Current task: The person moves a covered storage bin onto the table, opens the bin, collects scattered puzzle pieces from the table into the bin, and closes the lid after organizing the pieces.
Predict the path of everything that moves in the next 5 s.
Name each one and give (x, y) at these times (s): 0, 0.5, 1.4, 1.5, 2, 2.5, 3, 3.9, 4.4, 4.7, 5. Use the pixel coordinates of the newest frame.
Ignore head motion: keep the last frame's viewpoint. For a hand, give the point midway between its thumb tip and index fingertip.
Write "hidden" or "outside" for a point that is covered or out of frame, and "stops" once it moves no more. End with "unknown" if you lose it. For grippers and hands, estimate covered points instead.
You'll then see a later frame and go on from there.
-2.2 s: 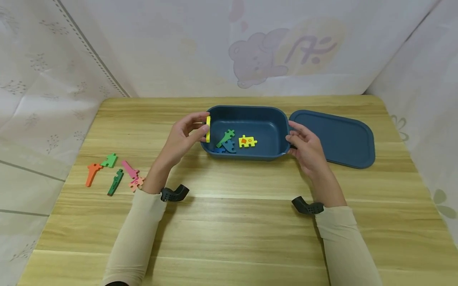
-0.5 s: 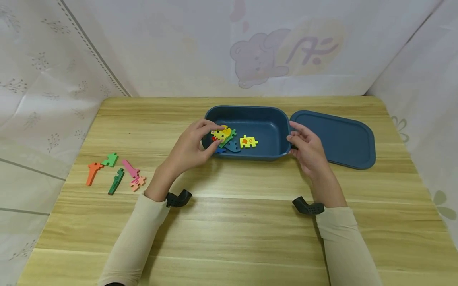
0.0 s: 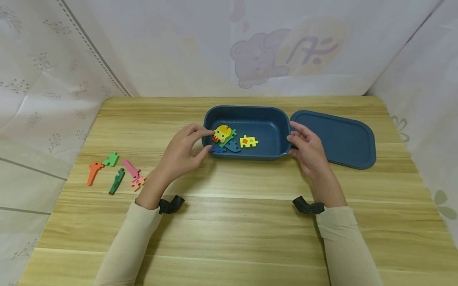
peach square puzzle piece: (138, 183) (138, 183) (138, 183) (138, 183) (138, 183) (138, 183) (134, 186) (149, 171) (163, 164) (168, 161) (171, 156)
left hand: (221, 141) (207, 147) (187, 161) (185, 163) (170, 171) (154, 181) (150, 183) (156, 161) (171, 154) (176, 150) (177, 147)

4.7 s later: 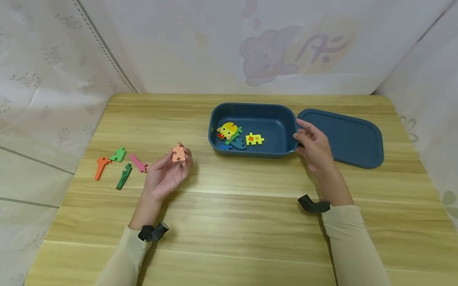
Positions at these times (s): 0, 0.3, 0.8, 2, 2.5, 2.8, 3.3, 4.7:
peach square puzzle piece: (179, 154) (182, 150) (181, 147) (207, 128) (214, 128) (218, 129) (225, 126) (239, 139)
left hand: (183, 146) (184, 143) (183, 140) (214, 122) (219, 121) (224, 123) (233, 122) (240, 123)

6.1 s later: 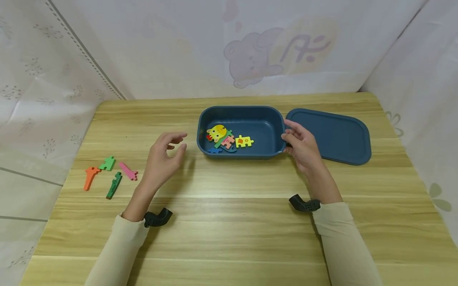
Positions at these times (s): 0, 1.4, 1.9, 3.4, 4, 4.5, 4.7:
left hand: (192, 141) (157, 159) (150, 167) (141, 173) stops

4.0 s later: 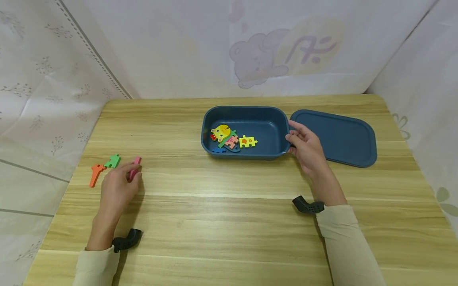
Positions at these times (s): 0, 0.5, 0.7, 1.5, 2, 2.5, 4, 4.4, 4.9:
long pink puzzle piece: (135, 168) (135, 172) (137, 171) (137, 160) (141, 155) (147, 150) (158, 145) (162, 141) (169, 137)
left hand: (146, 171) (144, 171) (146, 171) (145, 160) (148, 157) (155, 151) (166, 142) (170, 138) (176, 133)

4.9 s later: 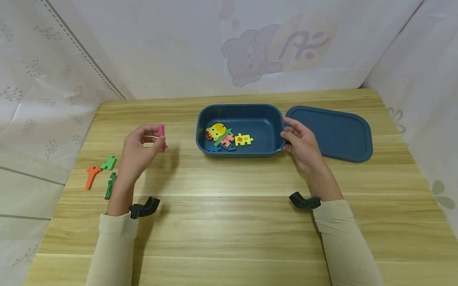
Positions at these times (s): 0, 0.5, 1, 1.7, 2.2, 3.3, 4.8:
long pink puzzle piece: (162, 137) (169, 135) (177, 133) (186, 128) (195, 126) (209, 127) (216, 141)
left hand: (170, 133) (178, 131) (185, 128) (194, 123) (204, 121) (219, 128) (189, 137)

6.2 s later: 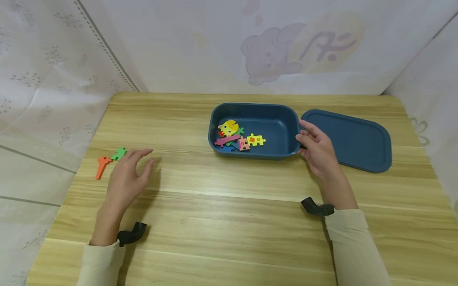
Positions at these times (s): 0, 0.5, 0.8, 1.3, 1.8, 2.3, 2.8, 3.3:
long dark green puzzle piece: (123, 176) (123, 176) (123, 176) (121, 175) (121, 173) (122, 171) (125, 168) (128, 165)
left hand: (159, 157) (142, 161) (138, 165) (133, 171) (130, 170) (129, 170) (130, 169) (135, 166)

